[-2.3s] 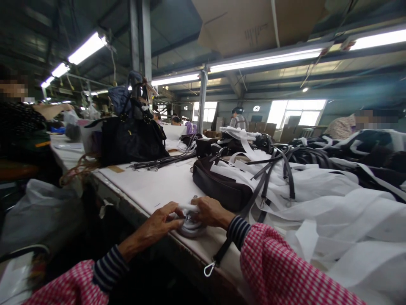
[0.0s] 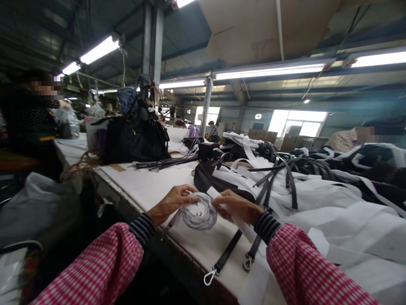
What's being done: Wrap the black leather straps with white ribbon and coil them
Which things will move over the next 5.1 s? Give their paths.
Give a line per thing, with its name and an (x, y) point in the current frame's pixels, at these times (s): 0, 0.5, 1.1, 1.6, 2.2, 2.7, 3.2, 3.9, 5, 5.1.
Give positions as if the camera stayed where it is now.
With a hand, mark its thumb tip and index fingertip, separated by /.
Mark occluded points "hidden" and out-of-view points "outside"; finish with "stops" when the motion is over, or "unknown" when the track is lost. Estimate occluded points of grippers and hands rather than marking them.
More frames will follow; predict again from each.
coiled strap wrapped in white ribbon: (199, 212) (197, 225) (199, 228) (198, 227) (196, 228) (197, 228) (198, 230) stops
left hand: (200, 198)/(199, 196) (191, 214)/(195, 216) (194, 215)/(197, 218) (192, 217)/(196, 218) (188, 218)/(192, 216) (188, 220)/(194, 218) (188, 220)/(197, 219) (187, 220)/(196, 218) (197, 220)/(199, 216) (199, 220)/(200, 218)
right hand: (213, 204)/(221, 211) (201, 217)/(209, 218) (203, 211)/(210, 220) (204, 216)/(207, 221) (199, 221)/(202, 218) (201, 228)/(206, 224) (203, 215)/(204, 218) (201, 216)/(198, 214) (207, 219)/(203, 219) (207, 219)/(205, 221)

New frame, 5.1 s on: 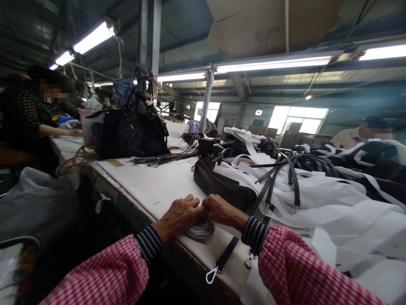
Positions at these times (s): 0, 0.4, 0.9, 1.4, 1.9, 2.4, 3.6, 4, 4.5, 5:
left hand: (199, 217)/(200, 214) (202, 218)/(197, 217) (201, 218)/(196, 214) (200, 217)/(196, 214) (201, 217)/(204, 210) (201, 217)/(204, 214) (198, 242)/(207, 224) (203, 233)/(206, 221) (203, 241)/(207, 221) (200, 242)/(208, 226)
right hand: (208, 216)/(206, 217) (211, 219)/(204, 220) (215, 221)/(207, 222) (206, 222)/(203, 215) (206, 223)/(202, 218) (217, 215)/(206, 211) (207, 221)/(201, 219) (204, 220)/(202, 218) stops

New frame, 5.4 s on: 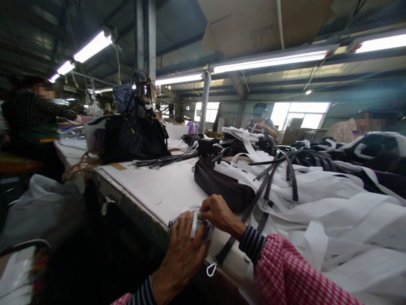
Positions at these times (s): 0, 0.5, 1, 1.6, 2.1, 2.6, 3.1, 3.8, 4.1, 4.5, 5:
left hand: (201, 239)/(207, 221) (202, 240)/(207, 224) (192, 228)/(198, 225) (183, 208)/(190, 207) (195, 206)/(199, 203) (191, 214)/(201, 215) (187, 213)/(208, 210) (196, 217)/(206, 204) (199, 217)/(201, 199) (195, 220)/(202, 203) (188, 221)/(198, 210)
right hand: (201, 217)/(199, 215) (200, 219)/(198, 217) (205, 221)/(206, 224) (207, 221)/(211, 229) (206, 221)/(208, 228) (205, 221)/(209, 228) (207, 221)/(207, 227) (207, 221)/(203, 217) (207, 222)/(198, 217) (204, 224)/(200, 219) (204, 225)/(203, 217)

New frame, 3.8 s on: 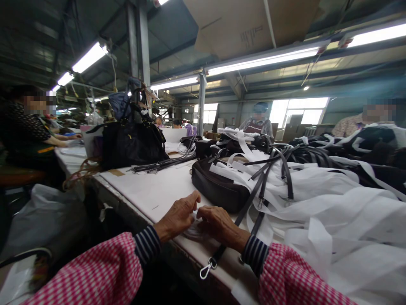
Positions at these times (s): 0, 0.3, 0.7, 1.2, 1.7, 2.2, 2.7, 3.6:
left hand: (190, 220)/(200, 207) (193, 220)/(195, 202) (189, 223)/(195, 206) (181, 224)/(191, 213) (181, 224)/(191, 216) (183, 230)/(194, 216) (173, 237)/(186, 232) (183, 233)/(195, 230)
right hand: (202, 224)/(198, 220) (201, 225)/(192, 220) (198, 227)/(195, 222) (199, 228)/(198, 220) (199, 225)/(202, 223) (198, 225)/(203, 224) (197, 224)/(198, 225) (199, 237)/(197, 237)

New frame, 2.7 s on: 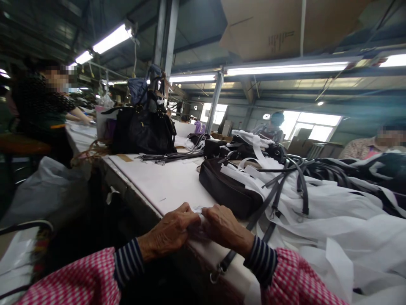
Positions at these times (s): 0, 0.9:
left hand: (183, 233)/(196, 230) (193, 231)/(205, 230)
right hand: (207, 223)/(208, 225) (208, 237)/(206, 237)

